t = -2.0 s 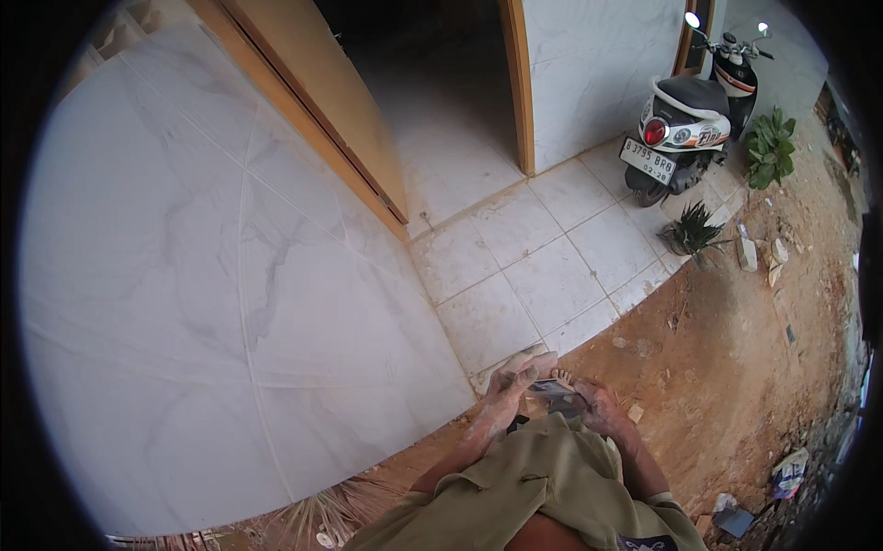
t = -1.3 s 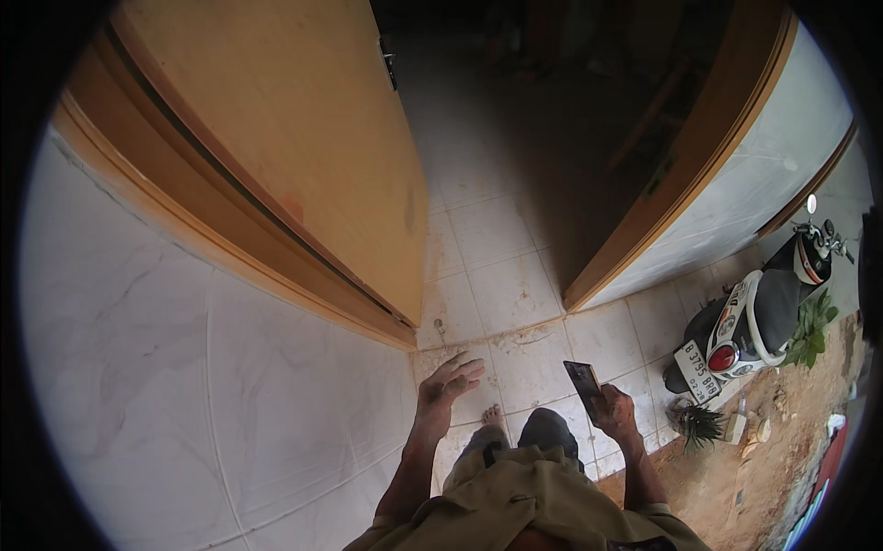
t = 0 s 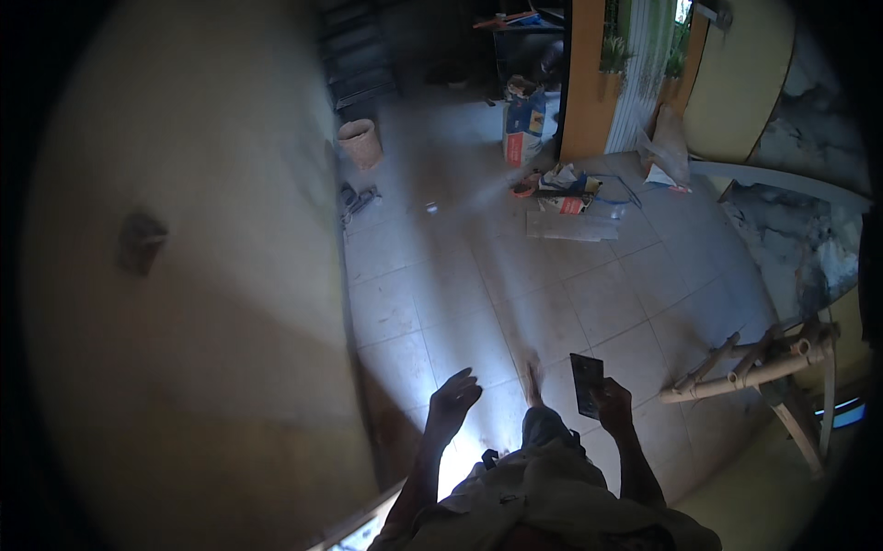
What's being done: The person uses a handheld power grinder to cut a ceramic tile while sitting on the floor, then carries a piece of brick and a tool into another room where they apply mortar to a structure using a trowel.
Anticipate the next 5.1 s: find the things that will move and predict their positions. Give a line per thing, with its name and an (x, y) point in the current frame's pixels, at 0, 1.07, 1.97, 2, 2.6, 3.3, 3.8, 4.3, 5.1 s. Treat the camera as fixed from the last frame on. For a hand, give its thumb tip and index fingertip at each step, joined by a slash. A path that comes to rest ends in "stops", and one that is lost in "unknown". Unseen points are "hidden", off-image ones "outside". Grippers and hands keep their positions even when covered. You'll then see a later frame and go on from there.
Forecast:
black rectangular tile piece: (588, 386) (439, 75) (448, 40) (449, 39) (431, 25) (441, 22) (439, 22) stops
left hand: (481, 388)/(475, 373) (440, 74)/(440, 75) (401, 45)/(400, 46) (402, 43)/(402, 44) (432, 21)/(431, 23) (439, 21)/(440, 22) (437, 21)/(435, 24) stops
right hand: (594, 388)/(594, 384) (439, 83)/(447, 67) (441, 44)/(452, 36) (442, 43)/(453, 36) (430, 30)/(438, 25) (437, 25)/(446, 21) (459, 3)/(465, 2) outside outside

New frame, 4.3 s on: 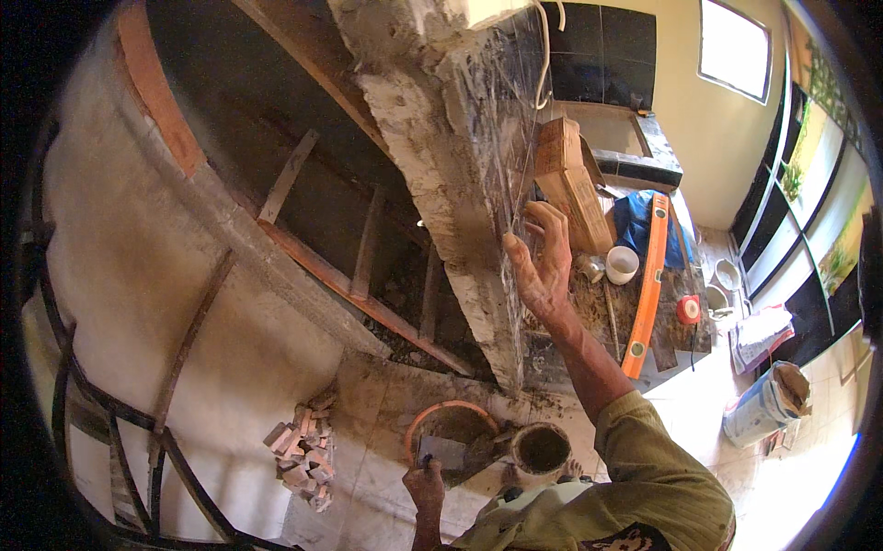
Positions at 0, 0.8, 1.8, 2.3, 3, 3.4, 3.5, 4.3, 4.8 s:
black rectangular tile piece: (441, 453) (452, 460) (473, 473) (472, 476) (460, 485) (458, 485) (456, 487) (449, 485) (443, 487)
left hand: (435, 459)/(435, 471) (446, 465)/(443, 465) (463, 479)/(463, 487) (465, 483)/(463, 495) (448, 485)/(442, 492) (449, 488)/(441, 494) (448, 492)/(439, 498) (440, 488)/(433, 485) (432, 490)/(426, 485)
right hand: (507, 237)/(532, 205) (491, 228)/(514, 198) (494, 279)/(511, 245) (493, 287)/(505, 253) (488, 282)/(503, 253) (500, 277)/(508, 251) (500, 272)/(506, 246) (515, 322)/(522, 298) (490, 300)/(504, 262)

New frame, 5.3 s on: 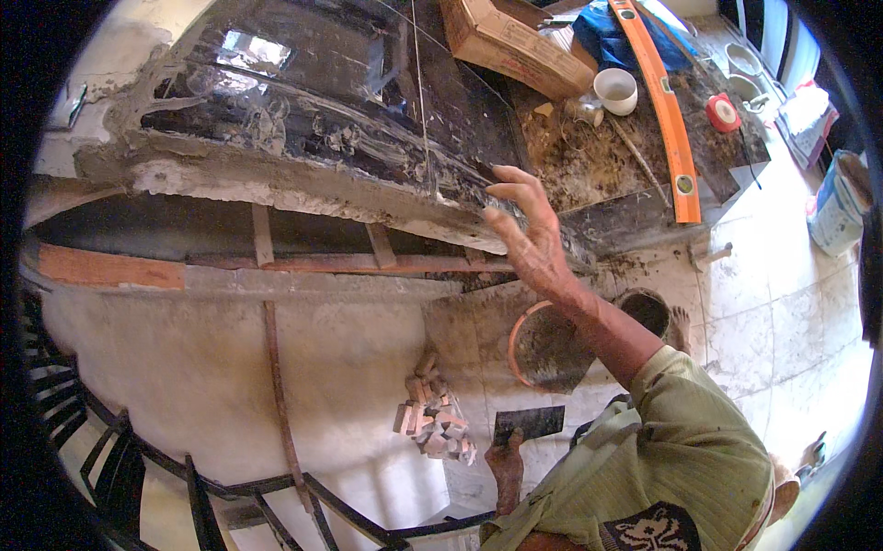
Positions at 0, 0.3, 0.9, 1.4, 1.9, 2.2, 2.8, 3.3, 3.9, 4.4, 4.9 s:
black rectangular tile piece: (530, 423) (536, 422) (527, 426) (516, 419) (517, 420) (517, 421) (527, 421) (543, 392) (627, 337) (651, 311) (653, 305)
right hand: (492, 222)/(494, 197) (532, 231)/(536, 221) (440, 218)/(453, 190) (438, 217)/(449, 196) (437, 216)/(448, 196) (438, 216)/(444, 195) (512, 282)/(521, 257) (562, 389)/(547, 356) (641, 343)/(629, 345) (656, 313)/(649, 319) (655, 304)/(652, 312)

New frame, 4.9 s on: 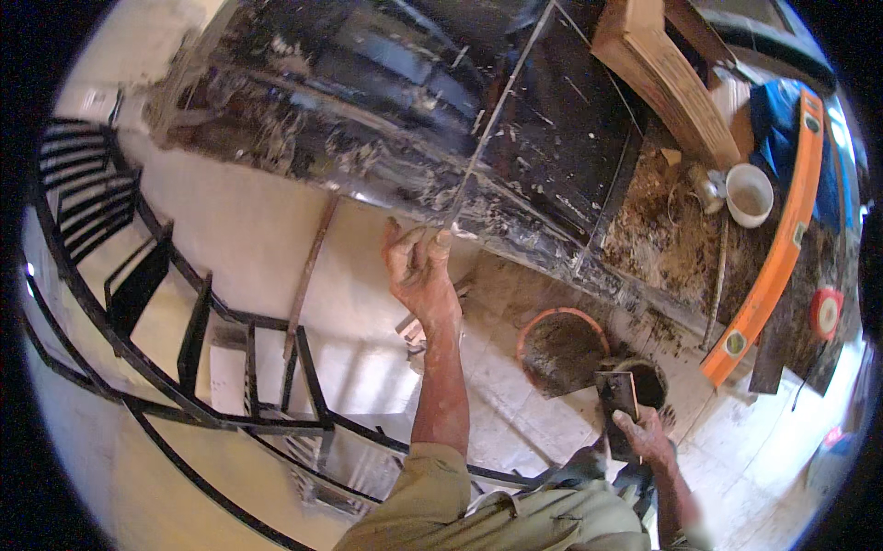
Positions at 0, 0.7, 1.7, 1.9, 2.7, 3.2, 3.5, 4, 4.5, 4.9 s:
black rectangular tile piece: (618, 413) (646, 448) (611, 459) (606, 456) (604, 438) (622, 436) (650, 365) (623, 378) (613, 408) (628, 403)
left hand: (440, 235)/(424, 231) (482, 248)/(454, 228) (503, 246)/(461, 220) (502, 250)/(466, 224) (491, 249)/(454, 222) (506, 281)/(464, 253) (558, 365)/(549, 338) (592, 410)/(601, 407) (587, 440)/(592, 436) (598, 448)/(603, 440)
right hand: (617, 416)/(615, 416) (644, 443)/(644, 446) (606, 457)/(607, 465) (604, 454)/(604, 462) (601, 441)/(601, 446) (616, 431)/(616, 439) (656, 355)/(648, 368) (630, 359)/(617, 367) (625, 390)/(650, 386) (611, 399)/(659, 388)

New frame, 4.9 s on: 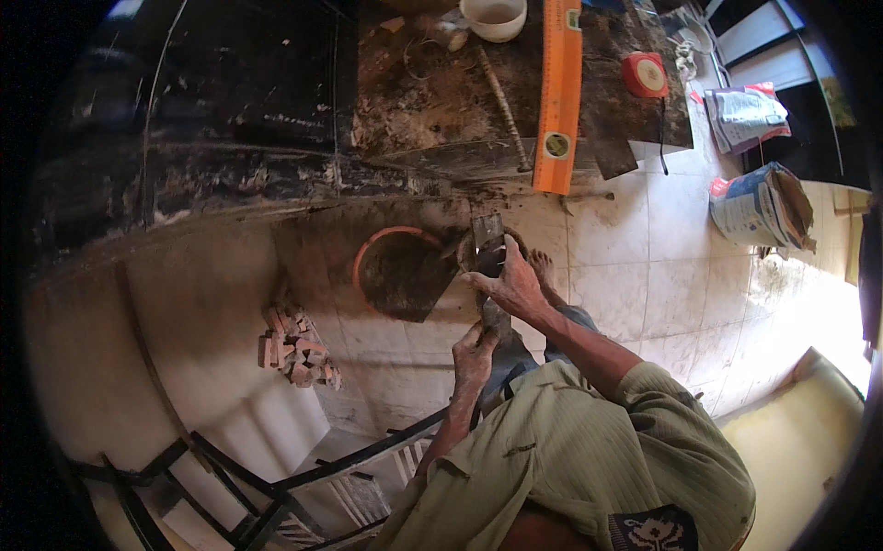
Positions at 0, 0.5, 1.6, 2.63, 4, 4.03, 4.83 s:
black rectangular tile piece: (491, 271) (440, 293) (421, 285) (445, 215) (448, 192) stops
left hand: (498, 330)/(497, 320) (422, 329)/(417, 308) (378, 309)/(382, 304) (433, 227)/(423, 221) (440, 191)/(437, 196) (440, 191)/(437, 195) (433, 190)/(419, 196)
right hand: (471, 279)/(511, 238) (440, 316)/(460, 263) (529, 269)/(538, 257) (465, 219)/(462, 203) (473, 200)/(472, 195) stops

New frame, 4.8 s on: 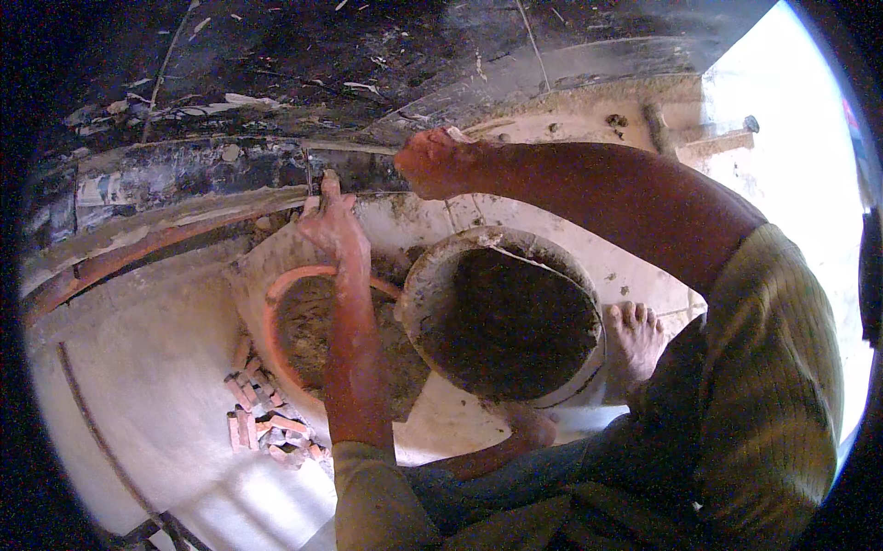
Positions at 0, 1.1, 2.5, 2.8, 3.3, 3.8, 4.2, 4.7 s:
black rectangular tile piece: (353, 171) (343, 216) (365, 185) (358, 175) (350, 167) (348, 164) (354, 165) (371, 161)
left hand: (331, 178)/(320, 198) (356, 229)/(355, 227) (350, 201)/(343, 197) (354, 192)/(337, 186) (336, 173)/(337, 183) (337, 167)/(340, 199) (331, 175)/(342, 189) (361, 178)/(361, 188)
right hand: (415, 182)/(411, 173) (329, 171)/(330, 162) (423, 140)/(419, 132) (431, 149)/(425, 141) (425, 160)/(420, 152) (405, 165)/(405, 159) (409, 161)/(410, 152) (495, 144)/(493, 137)

